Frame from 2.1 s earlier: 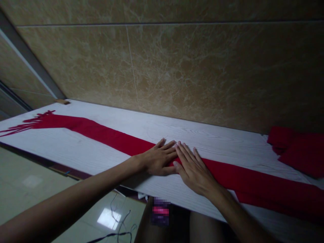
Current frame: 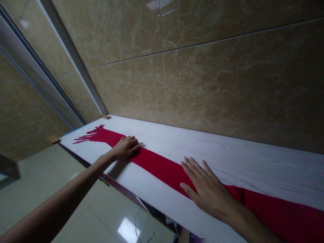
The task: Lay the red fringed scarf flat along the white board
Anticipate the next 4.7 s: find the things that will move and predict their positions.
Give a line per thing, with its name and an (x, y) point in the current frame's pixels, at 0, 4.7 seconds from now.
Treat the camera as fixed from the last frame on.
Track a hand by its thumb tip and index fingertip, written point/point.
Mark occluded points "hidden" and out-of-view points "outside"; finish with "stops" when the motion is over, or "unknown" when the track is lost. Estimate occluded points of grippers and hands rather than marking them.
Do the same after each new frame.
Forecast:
red fringed scarf: (205, 190) (171, 177)
left hand: (140, 146)/(136, 149) (117, 139)/(122, 139)
right hand: (180, 185)/(180, 164) (166, 178)/(161, 159)

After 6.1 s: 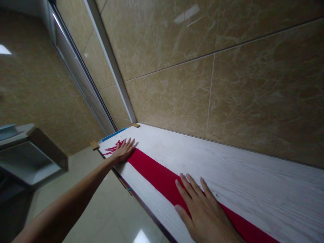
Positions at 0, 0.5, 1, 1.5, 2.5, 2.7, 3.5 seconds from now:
red fringed scarf: (238, 225) outside outside outside outside outside outside
left hand: (135, 148)/(137, 141) (169, 180)/(173, 167) (170, 184)/(172, 166) outside/(236, 213) (235, 210)/(220, 203) (239, 212)/(216, 207) (251, 210)/(225, 204)
right hand: (175, 207)/(175, 183) (179, 210)/(177, 184) outside outside outside outside outside

